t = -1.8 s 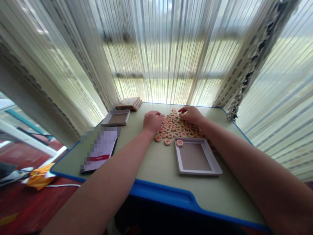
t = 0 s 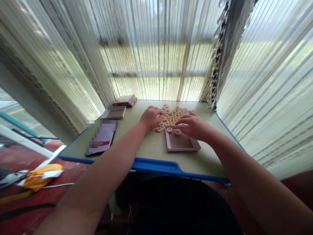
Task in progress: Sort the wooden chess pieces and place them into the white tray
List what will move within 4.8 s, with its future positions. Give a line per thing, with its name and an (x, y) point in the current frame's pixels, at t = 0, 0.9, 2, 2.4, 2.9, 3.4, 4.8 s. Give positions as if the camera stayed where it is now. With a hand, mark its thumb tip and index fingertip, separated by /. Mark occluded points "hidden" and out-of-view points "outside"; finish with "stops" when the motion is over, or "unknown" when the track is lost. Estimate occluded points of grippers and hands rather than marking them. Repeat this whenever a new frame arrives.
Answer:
round wooden chess piece with red character: (178, 133) (172, 134) (170, 134) stops
left hand: (163, 115)/(164, 116) (171, 122)/(169, 125) (172, 117)/(167, 124) (172, 117)/(167, 123) (171, 116)/(166, 123) (157, 114)/(157, 113) (158, 114)/(161, 113)
right hand: (178, 130)/(174, 128) (173, 135)/(171, 134) (174, 131)/(168, 131) (172, 134)/(169, 132) (171, 135)/(171, 135) (181, 128)/(179, 127) (188, 115)/(186, 115)

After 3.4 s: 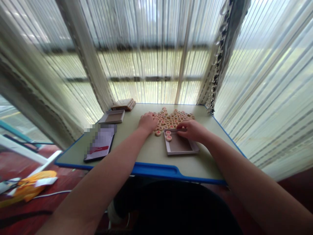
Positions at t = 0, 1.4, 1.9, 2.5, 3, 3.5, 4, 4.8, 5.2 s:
left hand: (156, 117)/(155, 116) (157, 117)/(159, 117) (154, 113)/(153, 111) (155, 114)/(154, 116) (153, 111)/(153, 112) (155, 112)/(156, 112) (156, 114)/(156, 113) (154, 112)/(154, 111) (154, 112)/(155, 112)
right hand: (179, 131)/(177, 130) (186, 118)/(184, 118) (195, 119)/(193, 117) (189, 120)/(189, 121) (187, 113)/(187, 111) (181, 109)/(181, 109) (177, 107)/(179, 106) (166, 114)/(164, 115) (164, 115)/(166, 113)

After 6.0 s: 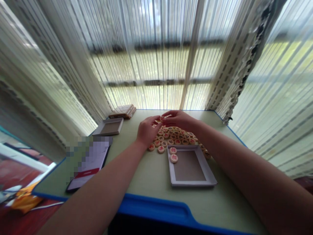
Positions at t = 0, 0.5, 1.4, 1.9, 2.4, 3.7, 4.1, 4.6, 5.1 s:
round wooden chess piece with red character: (161, 119) (160, 119) (161, 116) (165, 118) (168, 147) (172, 147) (171, 147) (172, 148) (173, 150)
left hand: (162, 122)/(162, 117) (161, 122)/(162, 117) (161, 119)/(160, 116) (165, 121)/(165, 118) (168, 135)/(170, 135) (163, 134)/(169, 135) (165, 133)/(168, 133) (163, 129)/(163, 130) (163, 130)/(164, 132)
right hand: (163, 120)/(162, 118) (161, 121)/(160, 119) (161, 118)/(159, 115) (166, 123)/(165, 123) (171, 152)/(170, 150) (172, 150)/(172, 146) (172, 151)/(170, 145) (173, 152)/(170, 145) (184, 150)/(182, 151)

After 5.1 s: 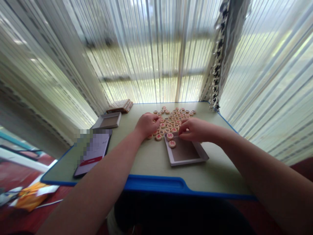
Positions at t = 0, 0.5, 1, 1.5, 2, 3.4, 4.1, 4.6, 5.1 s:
left hand: (160, 120)/(161, 122) (161, 126)/(161, 128) (161, 126)/(161, 127) (162, 126)/(162, 127) (161, 126)/(162, 127) (160, 125)/(163, 126) (161, 125)/(164, 125) (161, 126)/(165, 127) (154, 118)/(156, 109)
right hand: (180, 136)/(178, 138) (178, 139)/(173, 139) (176, 138)/(173, 140) (173, 139)/(173, 139) (172, 138)/(175, 140) (177, 144)/(178, 146) (182, 125)/(179, 125) (183, 123)/(180, 122) (176, 127)/(174, 129)

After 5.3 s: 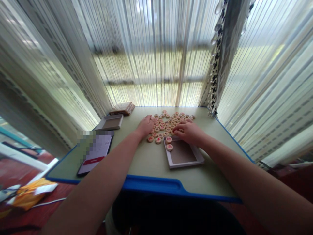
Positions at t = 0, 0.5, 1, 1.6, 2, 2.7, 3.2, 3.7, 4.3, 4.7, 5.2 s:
round wooden chess piece with red character: hidden hidden hidden hidden (175, 129) (172, 126) (175, 123) (172, 138) (170, 145) stops
left hand: (154, 118)/(153, 115) (149, 115)/(151, 115) (159, 120)/(161, 118) (164, 124)/(166, 124) (165, 125)/(167, 124) (173, 126)/(172, 129) (175, 124)/(174, 124) (167, 128)/(165, 131) (165, 126)/(162, 131) (166, 126)/(162, 130) (164, 118)/(161, 126)
right hand: (175, 131)/(173, 132) (172, 132)/(173, 131) (174, 132)/(173, 131) (175, 131)/(174, 130) (175, 132)/(175, 131) (175, 128)/(174, 125) (177, 126)/(175, 123) (175, 143)/(171, 140) (171, 149)/(168, 147) (171, 149)/(168, 149) (175, 140)/(170, 138)

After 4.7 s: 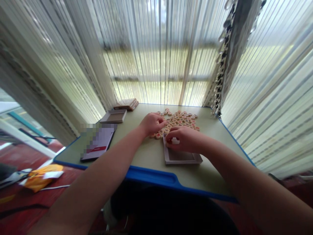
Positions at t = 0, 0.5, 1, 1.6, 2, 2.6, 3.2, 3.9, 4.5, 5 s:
left hand: (166, 122)/(163, 126) (165, 114)/(162, 122) (156, 116)/(154, 119) (152, 110)/(154, 116) (150, 108)/(155, 111) (151, 108)/(156, 116) (145, 105)/(150, 111) (154, 110)/(158, 117) (156, 112)/(159, 118) (155, 108)/(159, 117)
right hand: (170, 144)/(167, 145) (174, 136)/(170, 134) (187, 119)/(185, 119) (185, 118)/(183, 119) (162, 118)/(160, 117) (159, 119)/(157, 118) (158, 124)/(154, 122) (187, 108)/(186, 109) (178, 111)/(177, 110) (169, 114)/(169, 113)

